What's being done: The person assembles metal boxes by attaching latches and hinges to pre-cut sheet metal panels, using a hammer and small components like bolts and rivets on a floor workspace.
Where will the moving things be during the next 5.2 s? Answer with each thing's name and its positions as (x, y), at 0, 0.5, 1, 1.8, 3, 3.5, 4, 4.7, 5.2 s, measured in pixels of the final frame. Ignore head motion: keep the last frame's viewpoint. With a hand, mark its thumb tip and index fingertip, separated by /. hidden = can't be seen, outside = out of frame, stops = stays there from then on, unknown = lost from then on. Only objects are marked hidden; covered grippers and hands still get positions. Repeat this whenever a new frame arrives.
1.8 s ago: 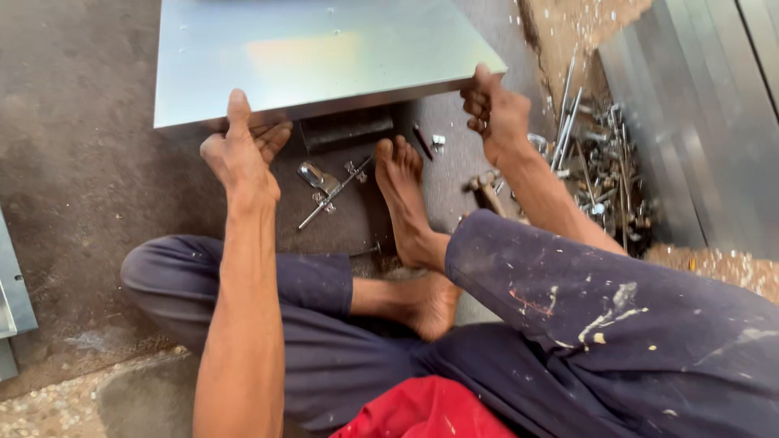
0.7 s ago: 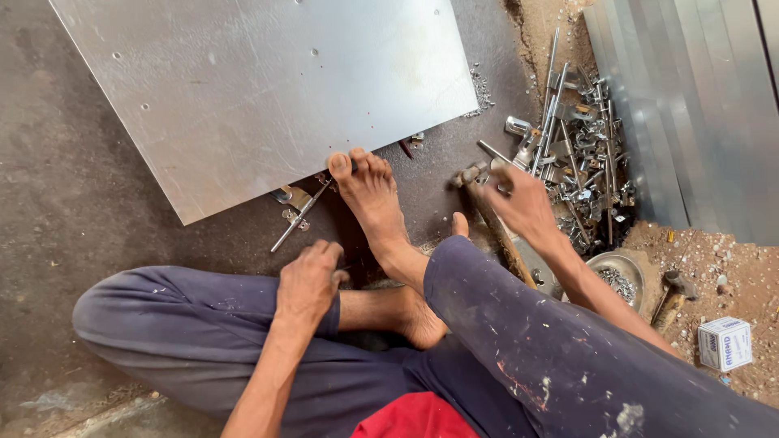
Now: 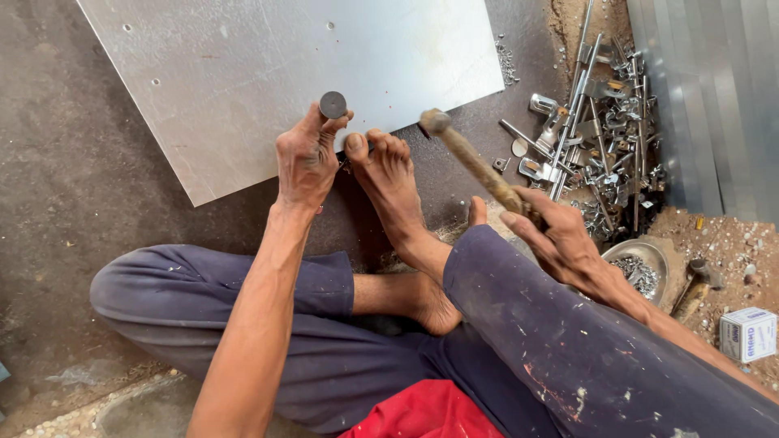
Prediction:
wooden-handled ball-peen hammer: (484, 173) (430, 148) (440, 161) (468, 151) (469, 117) (517, 115) (497, 137) (515, 32) (393, 115)
round-headed steel punch: (332, 117) (334, 121) (324, 109) (358, 104) (399, 80) (397, 92) (401, 95) (104, 154) (272, 29)
left hand: (340, 115)/(338, 104) (341, 116)/(342, 107) (334, 109)/(336, 102) (360, 109)/(362, 101) (392, 81)/(391, 71) (400, 100)/(397, 93) (398, 101)/(401, 87) (133, 146)/(118, 131) (293, 40)/(292, 37)
right hand: (511, 218)/(510, 187) (479, 197)/(471, 171) (484, 207)/(477, 183) (491, 197)/(483, 174) (510, 172)/(504, 160) (540, 179)/(535, 153) (520, 189)/(513, 172) (503, 102)/(514, 96) (418, 166)/(423, 128)

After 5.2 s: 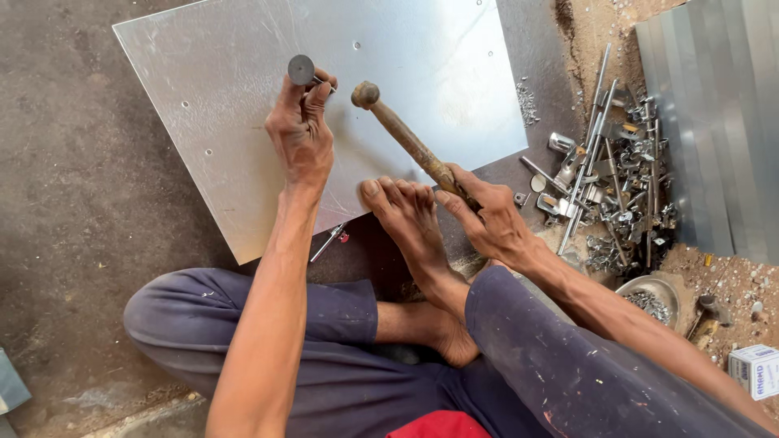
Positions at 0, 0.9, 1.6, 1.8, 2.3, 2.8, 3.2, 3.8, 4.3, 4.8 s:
sheet metal box panel: (323, 103) (323, 103) (323, 103) (323, 103) (323, 103) (323, 103) (349, 103) (322, 71) stops
wooden-handled ball-peen hammer: (416, 148) (432, 136) (425, 132) (460, 111) (444, 123) (510, 239) (511, 233) (511, 225) stops
round-headed steel punch: (312, 78) (335, 86) (357, 97) (352, 81) (373, 79) (358, 218) (388, 291) stops
small looped metal latch bracket: hidden hidden hidden hidden hidden hidden (332, 231) (335, 237) (276, 272) (432, 215)
steel latch with sliding rod: (331, 237) (331, 237) (331, 237) (331, 237) (331, 237) (343, 227) (350, 221) (360, 223) (342, 220) (342, 220)
left hand: (326, 80)/(325, 76) (345, 89)/(345, 81) (355, 96)/(354, 92) (360, 86)/(360, 80) (374, 82)/(372, 79) (356, 223)/(355, 218) (328, 226)/(313, 202) (345, 252)/(331, 222) (282, 268)/(267, 240) (431, 232)/(426, 215)
right hand: (440, 200)/(445, 162) (455, 190)/(455, 165) (470, 192)/(466, 175) (478, 183)/(477, 183) (479, 185)/(477, 165) (532, 272)/(531, 249) (476, 174)/(468, 155) (514, 136)/(517, 117) (547, 123)/(550, 114) (540, 66)/(540, 63)

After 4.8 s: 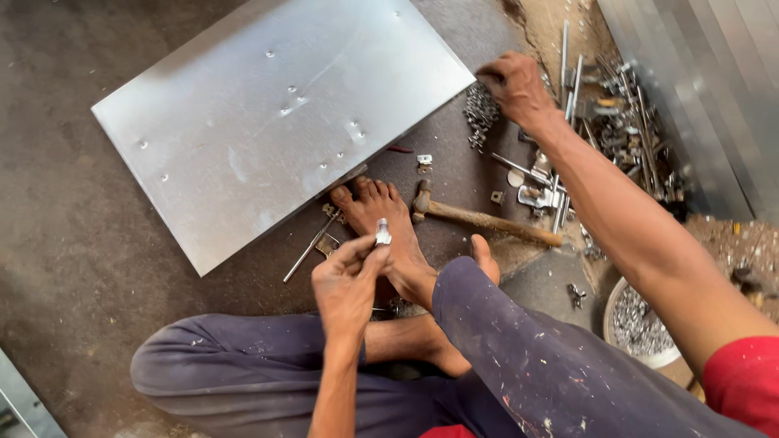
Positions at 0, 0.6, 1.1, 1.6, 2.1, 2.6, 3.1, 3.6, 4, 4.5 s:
sheet metal box panel: (282, 119) (282, 119) (282, 119) (282, 119) (282, 119) (282, 119) (208, 68) (273, 117) (235, 110) (185, 66)
small looped metal latch bracket: (382, 232) (351, 204) (351, 210) (361, 225) (328, 172) (325, 161) hidden hidden hidden hidden
dark iron anvil block: (349, 175) (349, 175) (349, 175) (349, 175) (349, 175) (349, 175) hidden hidden hidden (276, 117)
left hand: (382, 248)/(377, 233) (363, 224)/(356, 204) (359, 233)/(351, 213) (352, 245)/(351, 225) (316, 173)/(310, 165) (311, 161)/(307, 158) (238, 252)/(212, 207) (312, 171)/(318, 158) (260, 170)/(265, 164) (204, 121)/(208, 127)
right hand: (482, 76)/(481, 73) (374, 218)/(371, 208) (368, 227)/(367, 215) (371, 220)/(361, 212) (345, 167)/(345, 154) (336, 148)/(323, 132) (344, 147)/(341, 132) (322, 146)/(334, 149) (316, 173)/(313, 164) (255, 130)/(279, 113)

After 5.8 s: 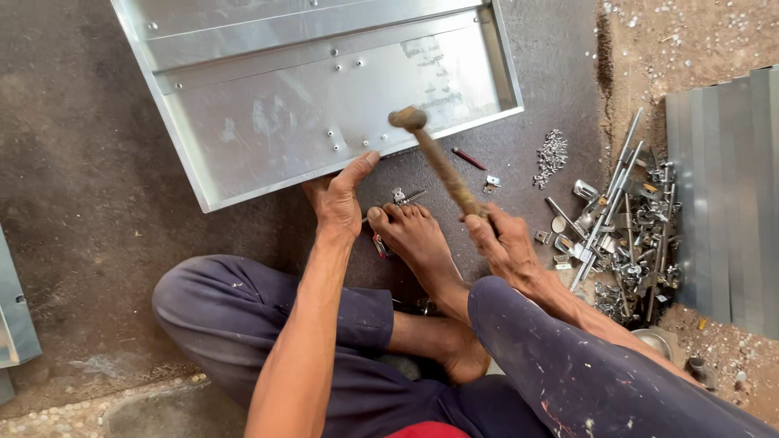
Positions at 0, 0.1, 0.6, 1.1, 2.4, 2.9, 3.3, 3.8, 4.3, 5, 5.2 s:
sheet metal box panel: (323, 79) (325, 79) (329, 82) (342, 85) (384, 57) (364, 1) (378, 1) outside (404, 9) (405, 80) (378, 91)
wooden-handled ball-peen hammer: (444, 170) (467, 166) (467, 174) (500, 65) (485, 216) (498, 220) hidden hidden hidden hidden hidden
small looped metal latch bracket: hidden hidden hidden hidden (477, 63) outside outside outside outside hidden hidden
left hand: (374, 160)/(336, 132) (375, 160)/(335, 132) (373, 169)/(332, 138) (334, 157)/(350, 158) (368, 35)/(406, 75) outside outside outside/(441, 3) outside/(435, 8) (388, 132)/(406, 148) (392, 163)/(399, 174)
right hand: (476, 221)/(468, 223) (479, 219)/(474, 226) (444, 229)/(445, 234) (462, 155)/(493, 151) (472, 211)/(474, 189) (445, 99)/(440, 92) (463, 19)/(447, 7) (465, 13)/(446, 23) (470, 16)/(445, 23) (463, 129)/(446, 130) (464, 124)/(438, 146)

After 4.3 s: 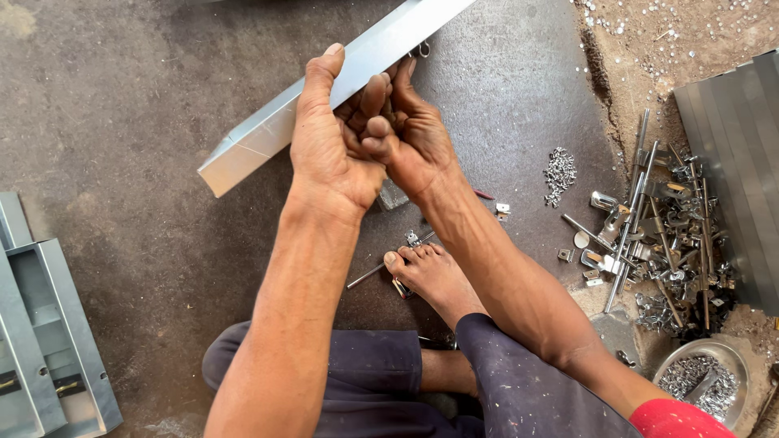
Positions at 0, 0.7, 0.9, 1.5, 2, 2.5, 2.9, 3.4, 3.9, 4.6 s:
sheet metal box panel: (341, 79) (369, 128) (346, 143) (353, 129) (359, 125) (353, 130) (360, 123) (363, 128) stops
wooden-handled ball-peen hammer: hidden hidden hidden hidden hidden hidden (472, 244) (470, 241) (474, 210) (490, 202)
left hand: (330, 50)/(368, 73) (361, 178)/(383, 188) (371, 204)/(384, 211) (387, 216)/(371, 204) (382, 211)/(359, 192) (386, 210)/(364, 193) (385, 214)/(353, 192) (382, 213)/(351, 193) (379, 213)/(344, 191) (379, 215)/(341, 194)
right hand: (411, 65)/(388, 77) (436, 160)/(422, 163) (432, 157)/(417, 179) (431, 183)/(426, 195) (441, 189)/(420, 195) (445, 188)/(420, 192) (494, 271)/(505, 248) (512, 291)/(505, 282) (486, 254)/(484, 251) (522, 275)/(512, 277)

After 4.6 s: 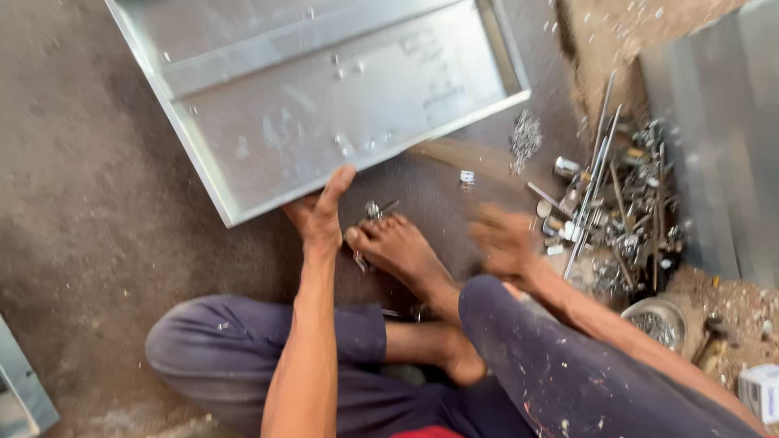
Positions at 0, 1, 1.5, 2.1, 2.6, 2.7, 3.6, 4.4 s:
sheet metal box panel: (329, 75) (355, 22) stops
wooden-handled ball-peen hammer: (469, 158) (488, 215) stops
small shiny metal bracket: (466, 178) (458, 197) (435, 194) (442, 189) (440, 193) (438, 192) (443, 192) (444, 199)
left hand: (351, 174)/(307, 151) (453, 200)/(457, 188) (437, 205)/(430, 191) (442, 199)/(439, 190) (439, 202)/(436, 196) (438, 202)/(436, 194) (432, 197)/(435, 182) (433, 207)/(438, 193)
right hand: (500, 234)/(489, 237) (503, 190)/(509, 169) (526, 145)/(526, 138) (510, 175)/(507, 169) (491, 183)/(493, 170) (485, 179)/(488, 167) (457, 192)/(456, 181) (451, 202)/(448, 187)

